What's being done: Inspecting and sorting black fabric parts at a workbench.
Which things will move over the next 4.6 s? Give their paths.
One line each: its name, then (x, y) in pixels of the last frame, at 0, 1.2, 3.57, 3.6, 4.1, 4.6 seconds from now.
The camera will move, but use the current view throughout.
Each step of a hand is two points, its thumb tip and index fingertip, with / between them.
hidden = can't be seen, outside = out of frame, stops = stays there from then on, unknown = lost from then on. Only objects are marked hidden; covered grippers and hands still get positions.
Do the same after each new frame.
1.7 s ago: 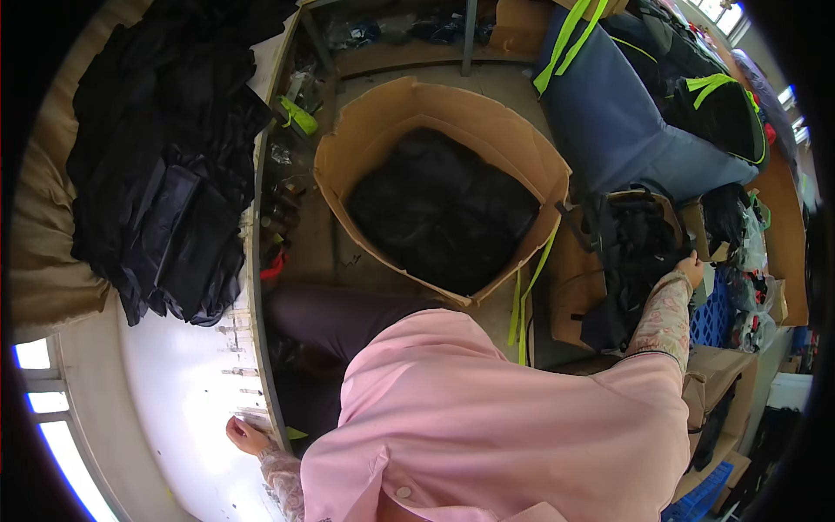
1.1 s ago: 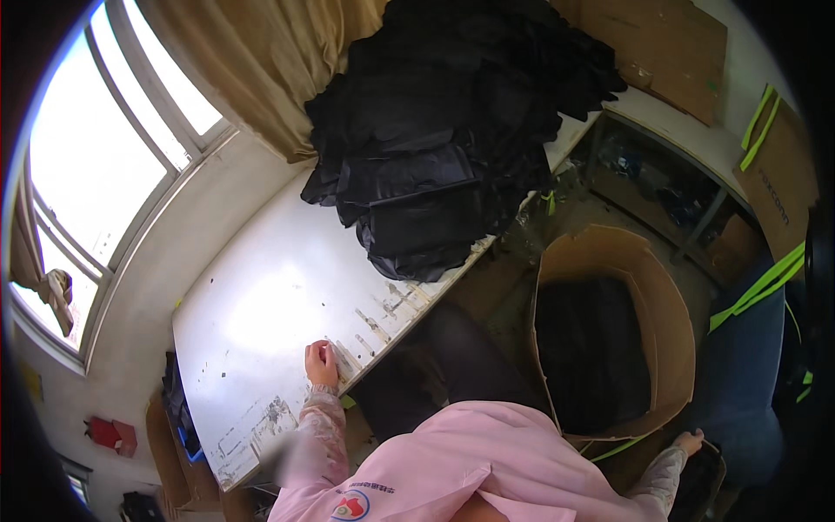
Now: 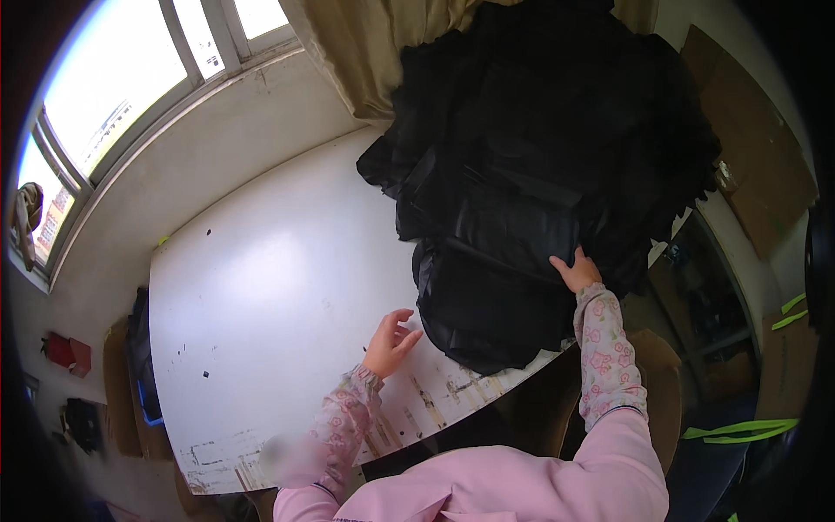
black fabric panel with mesh: (522, 228) (288, 380) (406, 427) (399, 419) (358, 405) (347, 418)
left hand: (419, 333)/(411, 315) (339, 404)/(311, 389) (330, 457)/(354, 408) (315, 441)/(341, 400) (221, 394)/(269, 382) (220, 376)/(239, 372)
right hand: (552, 260)/(580, 245) (388, 352)/(384, 335) (430, 300)/(428, 262) (426, 288)/(428, 244) (425, 273)/(416, 269) (350, 402)/(336, 382)

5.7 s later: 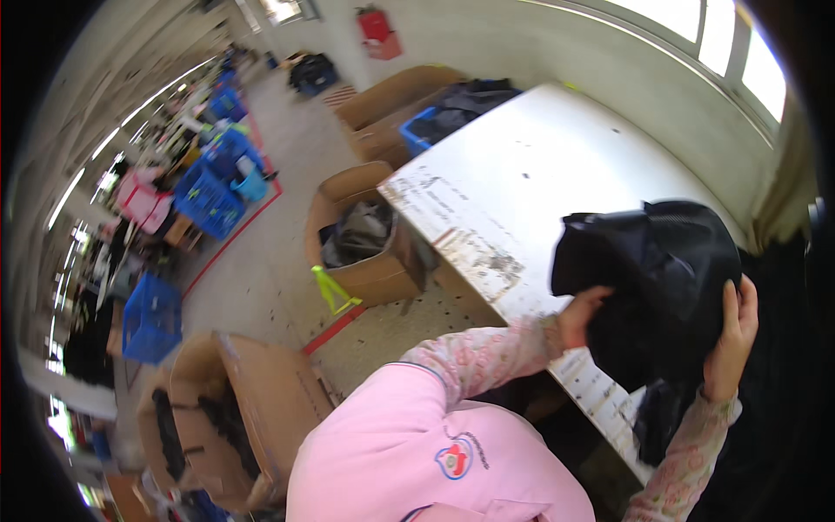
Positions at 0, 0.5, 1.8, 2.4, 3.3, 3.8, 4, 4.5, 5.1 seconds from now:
black fabric panel with mesh: (648, 287) (631, 320) (550, 242) stops
black fabric panel with mesh: hidden hidden (687, 410) (709, 393) (663, 295) (702, 287) (713, 285) (652, 303) (609, 343)
left hand: (614, 287)/(635, 301) (564, 229)/(567, 237) (572, 366)/(596, 338) (630, 322)/(632, 327) (620, 244)/(656, 224) (661, 181)/(667, 178) (679, 177)/(686, 174) (660, 190)/(668, 185) (587, 324)/(601, 286)
right hand: (733, 285)/(732, 270) (748, 344)/(747, 334) (667, 410)/(683, 405) (700, 368)/(703, 365) (688, 361)/(707, 339) (745, 345)/(750, 333) (765, 360)/(763, 352) (667, 368)/(671, 361) (539, 370)/(544, 365)

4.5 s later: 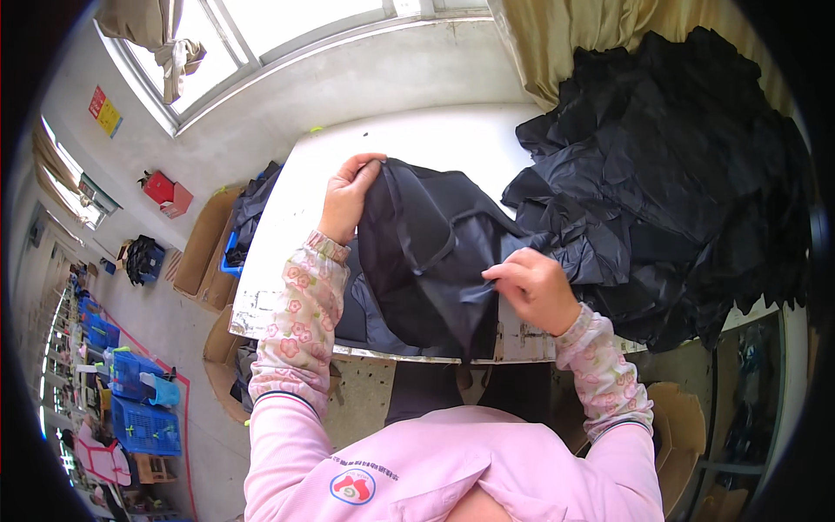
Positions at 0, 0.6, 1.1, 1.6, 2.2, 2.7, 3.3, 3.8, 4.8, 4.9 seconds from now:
black fabric panel with mesh: (437, 254) (455, 305) (416, 263) (403, 279) (389, 248) (395, 279) (449, 310) (441, 266) (466, 237) (450, 229)
left hand: (377, 169)/(383, 157) (428, 306)/(419, 269) (411, 188)/(410, 142) (457, 308)/(422, 220) (367, 185)/(382, 177) (361, 180)/(381, 189) (406, 288)/(427, 271) (342, 231)/(408, 233) (370, 308)/(400, 295) (404, 332)/(440, 315)
right hand: (503, 284)/(497, 278) (405, 376)/(405, 369) (463, 316)/(473, 239) (434, 276)/(428, 217) (442, 264)/(442, 252) (462, 257)/(456, 251) (502, 229)/(506, 221) (585, 168)/(586, 164) (513, 108)/(496, 117) (516, 96)/(494, 105)

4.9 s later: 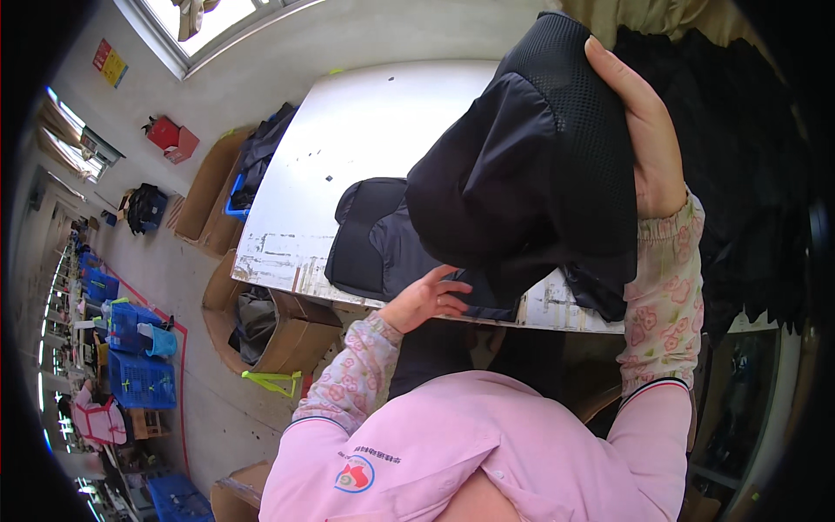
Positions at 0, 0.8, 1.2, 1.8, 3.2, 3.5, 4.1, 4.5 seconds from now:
black fabric panel with mesh: (528, 170) (505, 224) (428, 188) (450, 234) (442, 221) (464, 221) stops
left hand: (426, 285)/(462, 270) (319, 198)/(347, 191) (288, 160)/(286, 158) (466, 312)/(491, 297) (489, 223)/(481, 222) (511, 255)/(494, 246) unknown
right hand: (597, 49)/(572, 53) (633, 173)/(625, 166) (544, 200)/(546, 167) (492, 248)/(498, 252) (475, 356)/(482, 365) (518, 273)/(515, 281) (603, 244)/(601, 236) (596, 254)/(594, 236)

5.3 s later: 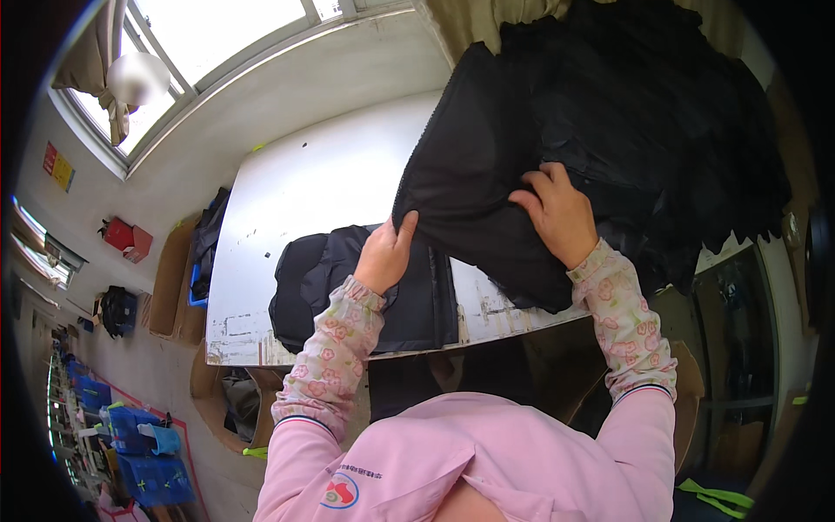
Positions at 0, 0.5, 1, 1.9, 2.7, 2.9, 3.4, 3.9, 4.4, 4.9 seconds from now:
black fabric panel with mesh: (483, 176) (496, 300) (487, 283) (434, 285) (422, 218) (382, 234) (398, 228) (367, 289) (359, 285) (359, 285)
black fabric panel with mesh: hidden (540, 187) (540, 187) (540, 187) (540, 187) (540, 187) (540, 187) (540, 187) (525, 187) (520, 191)
left hand: (414, 215)/(408, 218) (418, 297)/(441, 224) (383, 225)/(404, 218) (348, 212)/(372, 217) (427, 301)/(424, 290) (377, 258)/(412, 243) (246, 271)/(261, 263) (294, 261)/(282, 251) (403, 331)/(392, 299) (392, 306)/(369, 265)
right hand: (523, 191)/(536, 176) (474, 256)/(481, 237) (502, 291)/(500, 253) (490, 236)/(485, 217) (450, 115)/(439, 107) (433, 193)/(431, 181) (538, 171)/(527, 156) (437, 293)/(446, 277) (463, 197)/(467, 193) (521, 185)/(528, 188)

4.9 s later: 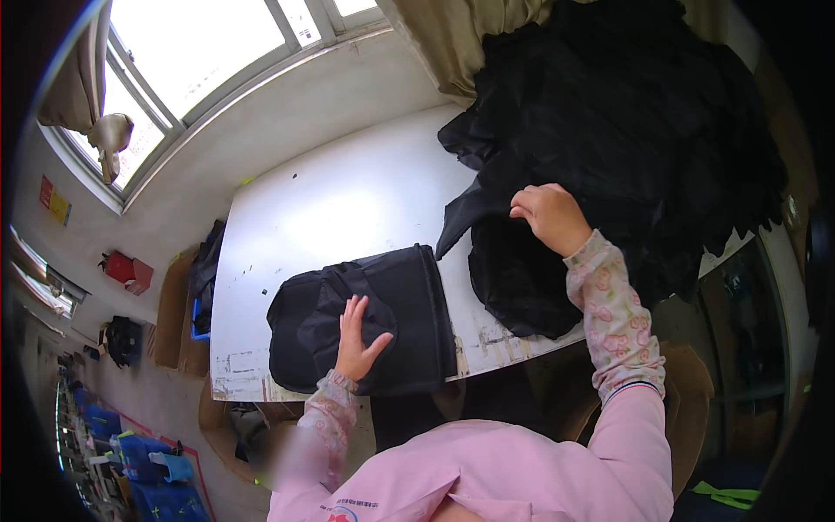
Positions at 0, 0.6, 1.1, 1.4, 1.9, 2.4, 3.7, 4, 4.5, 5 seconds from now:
black fabric panel with mesh: (515, 209) (426, 210) (433, 280) (488, 297) (439, 312) (462, 324) (438, 250) (440, 319) (362, 279) (355, 323)
left hand: (391, 340)/(366, 300) (363, 223)/(370, 208) (354, 250)/(378, 234) (447, 389)/(460, 358) (394, 292)/(425, 269) (382, 260)/(399, 263) (436, 290)/(471, 280) (309, 323)/(342, 308) (221, 281)/(230, 278) (431, 384)/(427, 342)
right hand: (514, 211)/(522, 212) (449, 265)/(475, 230) (481, 239)/(485, 239) (548, 162)/(551, 163) (444, 304)/(448, 270) (480, 305)/(482, 276) (490, 217)/(492, 206) (547, 224)/(550, 223) (483, 253)/(476, 191) (424, 313)/(437, 309)

